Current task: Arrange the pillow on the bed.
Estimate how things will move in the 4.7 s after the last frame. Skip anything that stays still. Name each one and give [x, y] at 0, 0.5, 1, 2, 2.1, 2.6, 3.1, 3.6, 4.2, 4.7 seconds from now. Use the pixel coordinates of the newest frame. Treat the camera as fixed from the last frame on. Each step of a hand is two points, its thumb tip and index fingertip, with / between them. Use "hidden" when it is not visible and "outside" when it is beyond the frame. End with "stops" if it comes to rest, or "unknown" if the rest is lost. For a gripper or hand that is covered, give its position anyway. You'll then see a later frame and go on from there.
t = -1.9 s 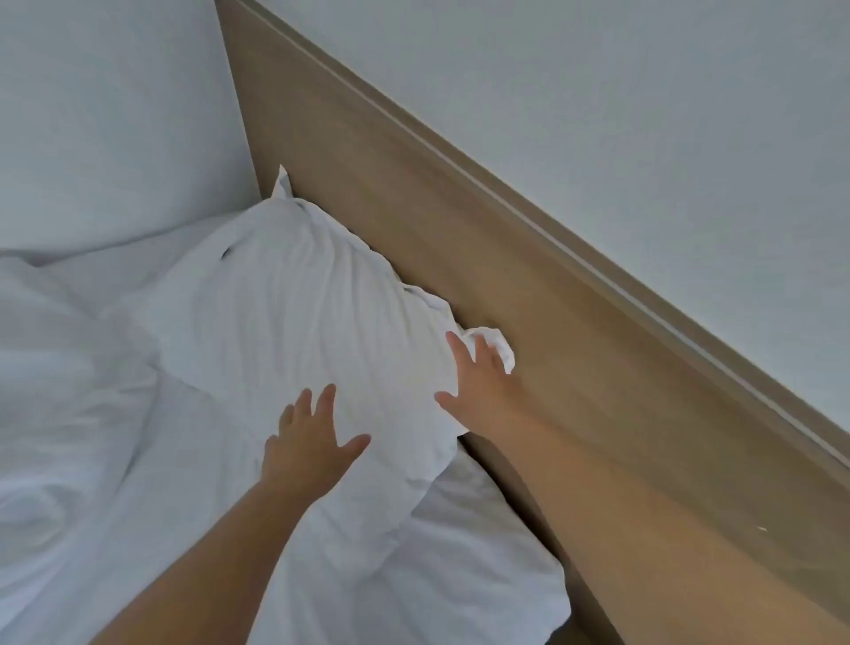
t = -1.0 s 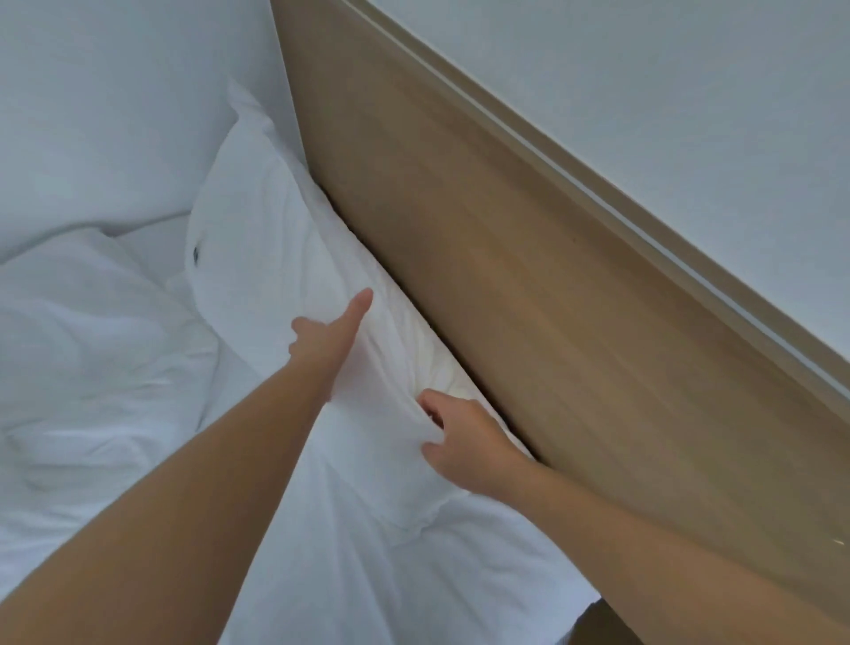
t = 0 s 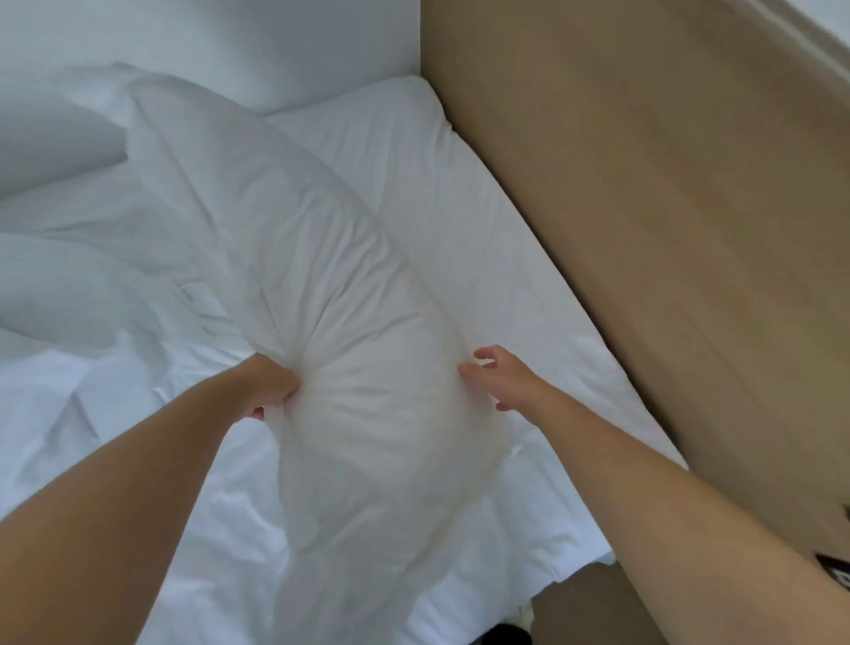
flat white pillow with flanged edge: [339, 346] [308, 368] [320, 375] [519, 345] [519, 355] [515, 354] [555, 326] stops
plump white pillow: hidden [2, 397] [2, 397] [2, 397] [2, 397] [2, 397] [2, 397] [2, 397] [2, 397] outside
left hand: [283, 381]/[288, 383] [261, 372]/[209, 407] [254, 402]/[228, 417] [435, 331]/[416, 338] [484, 349]/[466, 358] [497, 373]/[460, 349] [279, 431]/[243, 394] outside outside outside
right hand: [458, 362]/[472, 353] [380, 381]/[414, 350] [385, 387]/[399, 377] [650, 273]/[651, 286] [643, 299]/[643, 311] [624, 329]/[639, 301] [407, 375]/[419, 328] [58, 499]/[74, 438] [13, 427]/[11, 351] outside

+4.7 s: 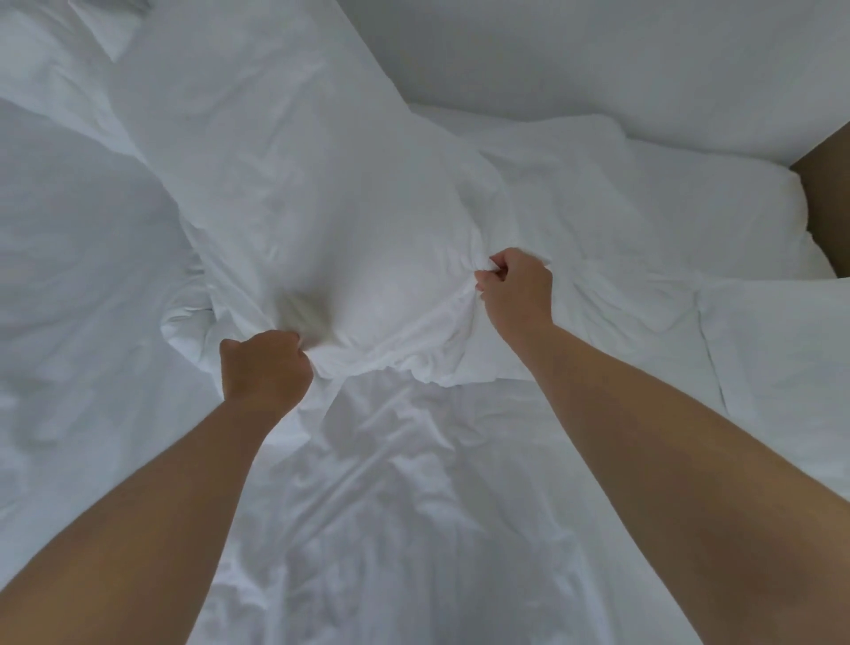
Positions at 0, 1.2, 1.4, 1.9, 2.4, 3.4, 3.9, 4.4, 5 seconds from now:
plump white pillow: [305, 186] [390, 359] [387, 365] [395, 371] [425, 399] outside outside outside outside
left hand: [284, 347]/[289, 364] [538, 606]/[535, 618] [525, 571]/[491, 519] [423, 433]/[341, 449] [407, 448]/[376, 461] outside outside outside [540, 409]/[490, 336]
right hand: [487, 273]/[484, 276] [694, 524]/[696, 533] [636, 498]/[665, 459] [526, 386]/[577, 335] [545, 414]/[569, 403] outside outside outside [600, 422]/[604, 372]

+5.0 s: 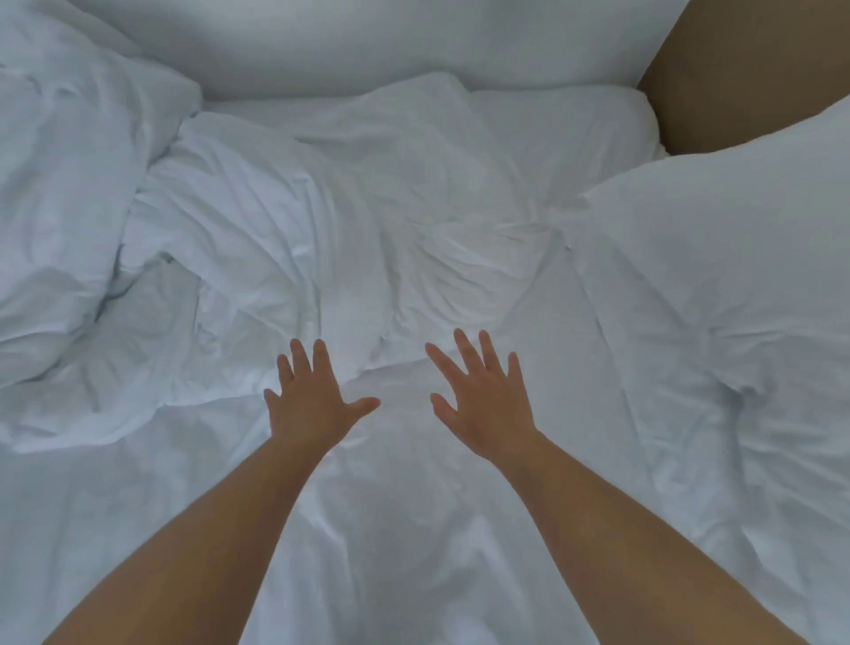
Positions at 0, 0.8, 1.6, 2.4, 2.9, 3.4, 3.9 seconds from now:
white quilt: [266, 239] [233, 265] [175, 265] [161, 281] [193, 296] [202, 280] [243, 300]
left hand: [377, 395]/[312, 334] [283, 370]/[277, 382] [271, 430]/[267, 439] [309, 464]/[325, 456] [243, 372]/[228, 381] [314, 373]/[311, 350] [244, 371]/[216, 379]
right hand: [433, 393]/[431, 341] [362, 352]/[358, 349] [405, 376]/[402, 376] [439, 390]/[439, 382] [358, 404]/[352, 405] [366, 348]/[389, 337] [465, 369]/[475, 370]

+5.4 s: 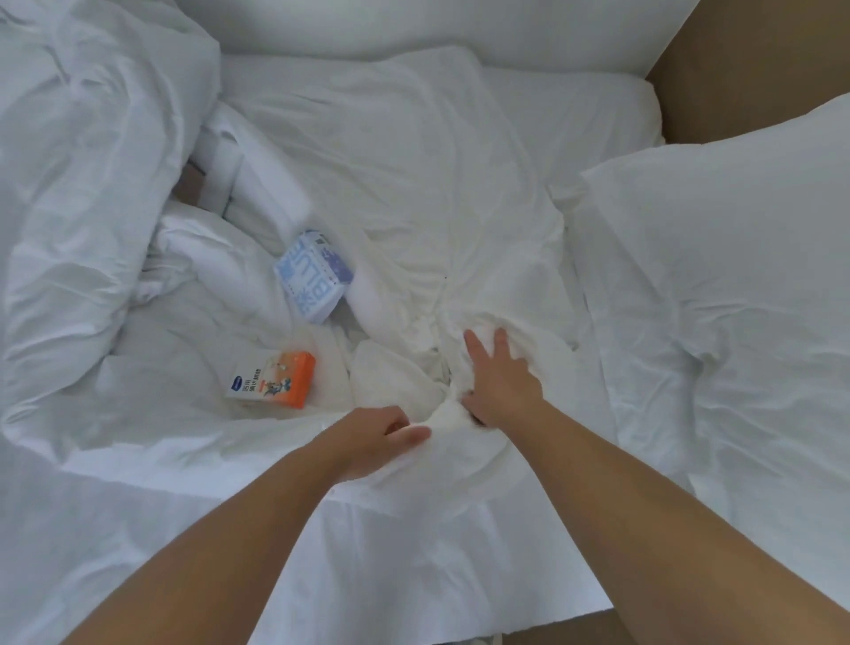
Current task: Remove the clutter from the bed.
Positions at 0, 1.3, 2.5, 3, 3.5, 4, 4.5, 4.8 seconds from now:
white quilt: [319, 346] [253, 255] stops
blue tissue pack: [313, 275] [284, 309] [304, 320] [305, 323] [306, 323] [309, 324] [304, 337] [323, 334]
orange and white box: [271, 378] [232, 353] [238, 350] stops
white remote control: [219, 176] [219, 176] [219, 176] [221, 170] [230, 186] [254, 212] [238, 348] [214, 403]
flat pale pink case: [190, 184] [190, 184] [190, 184] [189, 182] [194, 180] [202, 206] [232, 304] [248, 343]
left hand: [426, 428]/[406, 437] [262, 384]/[218, 342] [231, 218]/[188, 191] [233, 183]/[176, 187] [219, 173]/[187, 188] [238, 212]/[235, 214] [237, 330]/[243, 338] [227, 361]/[222, 389]
right hand: [463, 390]/[469, 329] [308, 316]/[326, 299] [297, 311]/[321, 270] [298, 313]/[321, 272] [298, 315]/[320, 273] [298, 313]/[321, 273] [312, 334]/[329, 301] [333, 326]/[351, 320]

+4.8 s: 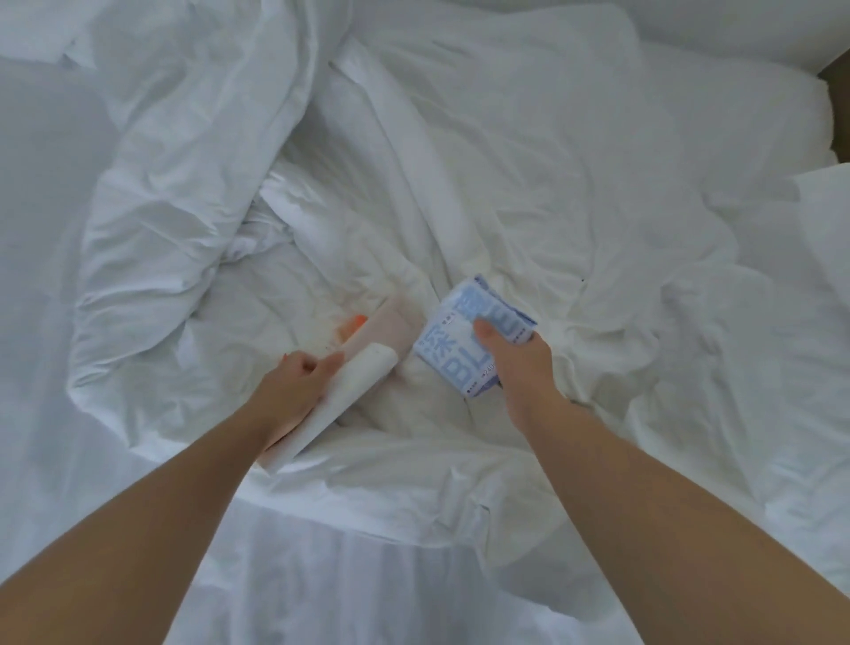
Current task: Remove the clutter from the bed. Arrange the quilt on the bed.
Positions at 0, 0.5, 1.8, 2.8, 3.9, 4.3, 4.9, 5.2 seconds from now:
white quilt: [365, 239] [365, 239] [365, 239] [365, 239] [365, 239] [365, 239] [386, 271] [403, 250]
blue tissue pack: [471, 336] [395, 351] outside outside outside stops
orange and white box: [352, 328] [329, 378] outside outside outside stops
white remote control: [332, 403] [301, 354] outside outside outside stops
flat pale pink case: [379, 332] [366, 302] outside outside outside stops
left hand: [342, 349]/[327, 381] [331, 312]/[310, 330] outside outside outside [61, 534]/[13, 451] [355, 502]/[369, 464] [471, 491]/[457, 493]
right hand: [473, 325]/[489, 319] [405, 334]/[401, 342] outside outside [8, 518]/[82, 443] [221, 517]/[271, 439] [570, 534]/[540, 479] [707, 494]/[669, 462]

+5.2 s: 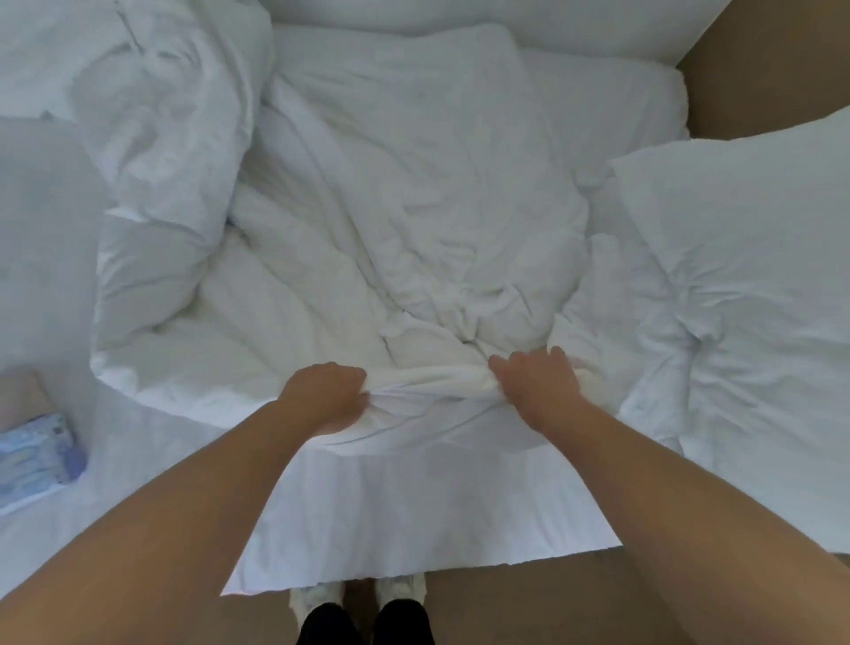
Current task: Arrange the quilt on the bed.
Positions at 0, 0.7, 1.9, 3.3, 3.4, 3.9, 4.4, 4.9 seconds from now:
white quilt: [332, 239] [392, 225] [508, 243] [347, 217] [347, 217] [344, 250] [236, 215] [183, 251]
left hand: [363, 385]/[356, 389] [483, 391]/[477, 379] [655, 267]/[661, 259] [248, 416]/[288, 358] [216, 400]/[258, 349] [251, 341]/[288, 317] [140, 302]/[118, 305] [68, 415]/[79, 405]
right hand: [515, 374]/[498, 361] [661, 432]/[634, 394] [768, 356]/[771, 342] [395, 439]/[394, 397] [354, 437]/[357, 393] [345, 415]/[342, 371] [285, 378]/[290, 378] [234, 449]/[231, 444]

